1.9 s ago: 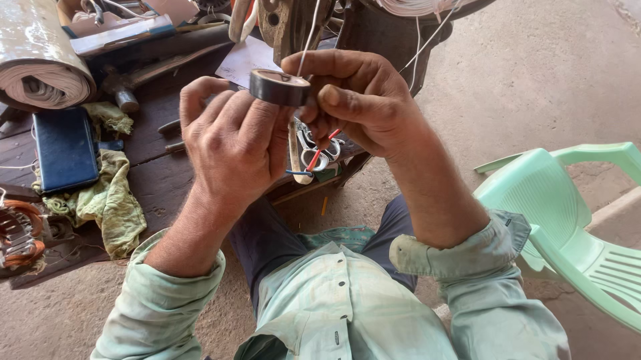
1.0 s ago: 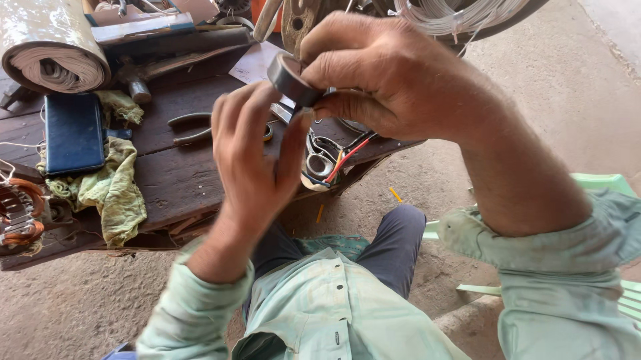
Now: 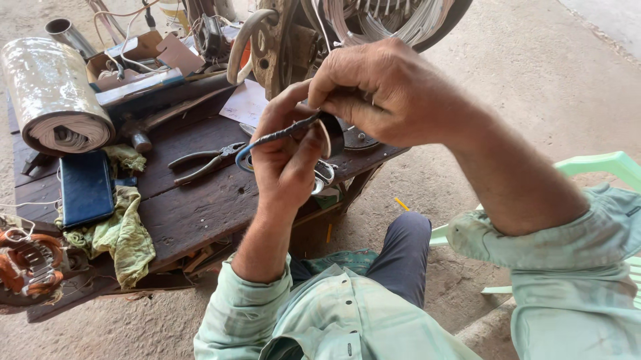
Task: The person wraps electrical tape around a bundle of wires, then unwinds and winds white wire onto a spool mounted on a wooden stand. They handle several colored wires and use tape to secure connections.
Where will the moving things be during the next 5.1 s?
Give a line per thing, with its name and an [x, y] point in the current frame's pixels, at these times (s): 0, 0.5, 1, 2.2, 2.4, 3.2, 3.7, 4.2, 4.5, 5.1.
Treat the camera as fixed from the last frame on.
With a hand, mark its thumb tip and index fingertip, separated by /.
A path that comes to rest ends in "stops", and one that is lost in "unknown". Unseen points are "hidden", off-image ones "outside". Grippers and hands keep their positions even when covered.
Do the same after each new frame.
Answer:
black electrical tape roll: [329, 135] [298, 94] [324, 132] [324, 144] [300, 150] [336, 145] [328, 157] [297, 102] [301, 121] [308, 153]
bundle of colored wires with taped splice: [290, 130] [283, 127] [289, 126] [290, 132] [278, 134] [298, 141] [297, 140] [288, 135] [295, 142] [286, 141]
left hand: [318, 129]/[305, 87] [320, 149]/[254, 80] [314, 126]/[290, 89] [315, 138]/[286, 92] [299, 147]/[284, 93] [324, 141]/[304, 105] [321, 156]/[321, 136] [311, 164]/[264, 98] [315, 136]/[308, 104] [308, 142]/[326, 139]
right hand: [322, 106]/[314, 99] [310, 110]/[310, 91] [328, 113]/[318, 101] [327, 119]/[316, 117] [324, 126]/[314, 118] [330, 126]/[317, 120] [333, 122]/[318, 117] [308, 131]/[325, 112] [307, 122]/[325, 115] [330, 146]/[319, 125]

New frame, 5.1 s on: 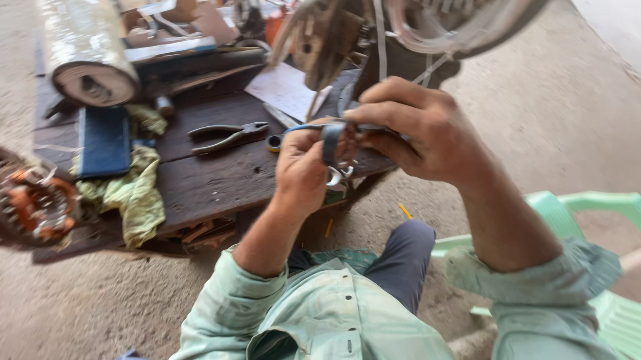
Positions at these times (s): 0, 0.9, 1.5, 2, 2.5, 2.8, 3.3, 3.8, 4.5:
black electrical tape roll: [334, 143] [387, 149] [348, 101] [369, 158] [350, 147] [348, 111] [361, 163] [348, 155] [367, 168]
bundle of colored wires with taped splice: [316, 127] [360, 131] [336, 135] [347, 143] [331, 140] [333, 140] [345, 146] [326, 149] [348, 153]
left hand: [336, 131]/[354, 131] [379, 147]/[380, 136] [359, 167]/[322, 86] [365, 149]/[369, 125] [333, 139]/[357, 150] [355, 170]/[324, 89] [356, 151]/[362, 132] [332, 153]/[354, 153] [361, 154]/[361, 133]
right hand: [360, 139]/[354, 115] [386, 122]/[378, 115] [350, 107]/[375, 113] [372, 132]/[362, 122] [362, 157]/[368, 126] [351, 130]/[376, 124] [369, 142]/[356, 134] [361, 158]/[361, 130] [370, 149]/[362, 136]

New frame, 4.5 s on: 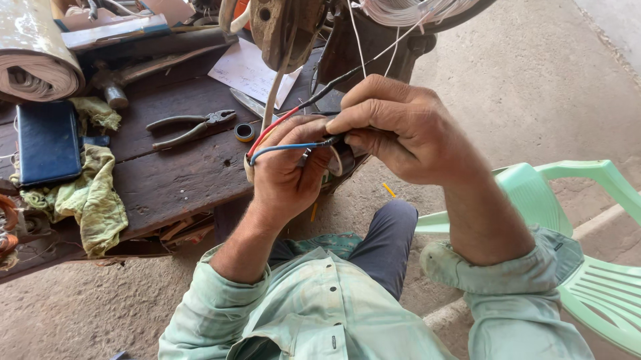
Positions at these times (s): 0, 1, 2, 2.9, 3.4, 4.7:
black electrical tape roll: [340, 158] [344, 153] [342, 141] [355, 101] [329, 182] [330, 121]
bundle of colored wires with taped splice: [319, 144] [320, 152] [320, 151] [328, 152] [314, 161] [321, 152]
left hand: [333, 143]/[332, 121] [333, 156]/[337, 119] [334, 151]/[337, 119] [344, 164]/[348, 112] [328, 173]/[342, 176] [331, 188]/[317, 109]
right hand: [341, 138]/[332, 126] [331, 137]/[340, 126] [332, 137]/[349, 130] [333, 136]/[368, 133] [345, 164]/[340, 147] [325, 153]/[354, 144]

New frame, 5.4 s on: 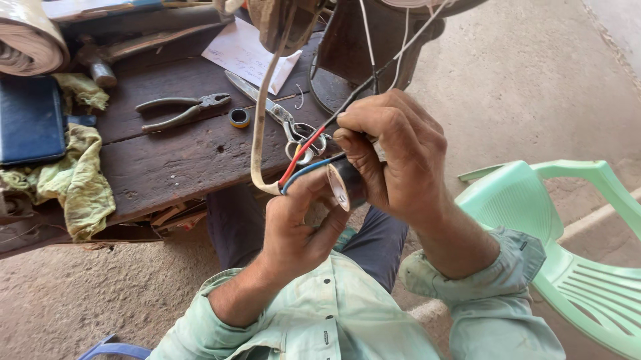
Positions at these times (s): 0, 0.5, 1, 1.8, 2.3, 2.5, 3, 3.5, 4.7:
black electrical tape roll: [346, 186] [278, 157] [268, 91] [251, 123] [286, 152] [286, 155] [244, 98] [284, 125] [277, 104]
bundle of colored wires with taped splice: [329, 161] [300, 144] [296, 85] [280, 100] [286, 109] [289, 112] [291, 105] [283, 103] [272, 74]
left hand: [347, 207]/[335, 169] [294, 178]/[220, 133] [241, 91]/[241, 49] [244, 133]/[231, 91] [255, 131]/[236, 91] [253, 133]/[257, 102] [262, 145]/[264, 136] [255, 109]/[252, 102] [267, 103]/[276, 94]
right hand: [338, 131]/[353, 124] [304, 121]/[314, 112] [339, 43]/[352, 37] [261, 134]/[225, 102] [281, 135]/[265, 130] [296, 128]/[277, 129] [247, 120]/[277, 97] [276, 119]/[264, 96] [277, 99]/[261, 67]

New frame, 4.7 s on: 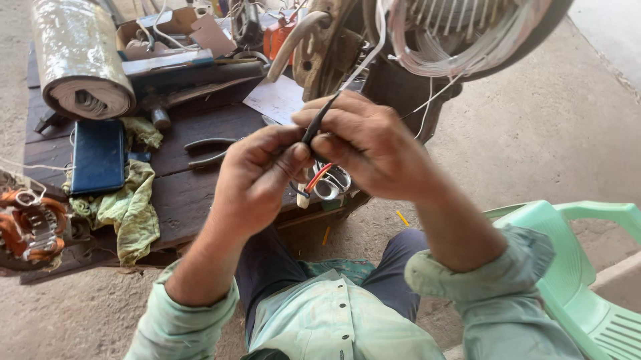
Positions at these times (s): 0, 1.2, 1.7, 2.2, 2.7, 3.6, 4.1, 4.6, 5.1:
black electrical tape roll: [319, 150] hidden [338, 162] [327, 111] [323, 147] [308, 104] [340, 141] [322, 125] [344, 139]
bundle of colored wires with taped splice: [314, 125] [335, 125] [335, 128] [335, 130] [316, 126] [321, 123] [319, 118] [315, 139] [318, 125]
left hand: [307, 148]/[315, 140] [314, 151]/[309, 145] [311, 143]/[317, 121] [316, 153]/[312, 142] [303, 142]/[304, 131] [319, 144]/[314, 138] [309, 128]/[303, 117] [318, 137]/[312, 127] [324, 138]/[321, 134]
right hand: [319, 146]/[307, 120] [302, 138]/[298, 112] [356, 142]/[334, 139] [312, 104]/[321, 82] [320, 135]/[308, 113] [301, 114]/[306, 83] [336, 118]/[323, 123] [337, 138]/[322, 124] [336, 120]/[316, 120]

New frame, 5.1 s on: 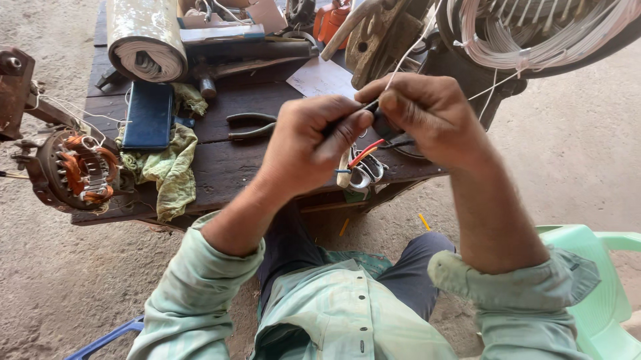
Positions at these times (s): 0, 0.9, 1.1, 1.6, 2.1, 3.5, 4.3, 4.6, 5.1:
black electrical tape roll: [389, 125] [371, 111] [378, 120] [364, 97] [383, 104] [390, 113] [384, 104] [378, 107] [360, 76]
bundle of colored wires with taped splice: [366, 107] [364, 110] [360, 102] [363, 114] [365, 90] [368, 92] [365, 96] [359, 89] [360, 99]
left hand: [370, 120]/[367, 116] [363, 115]/[358, 110] [350, 111]/[353, 105] [358, 114]/[363, 99] [362, 101]/[368, 94] [360, 95]/[357, 81] [358, 106]/[365, 104] [350, 93]/[349, 87] [356, 104]/[359, 96]
right hand: [384, 104]/[362, 102] [360, 70]/[348, 80] [377, 105]/[362, 99] [398, 115]/[379, 99] [383, 88]/[364, 80] [396, 86]/[382, 88] [389, 84]/[362, 82] [378, 90]/[364, 85] [391, 95]/[372, 54]

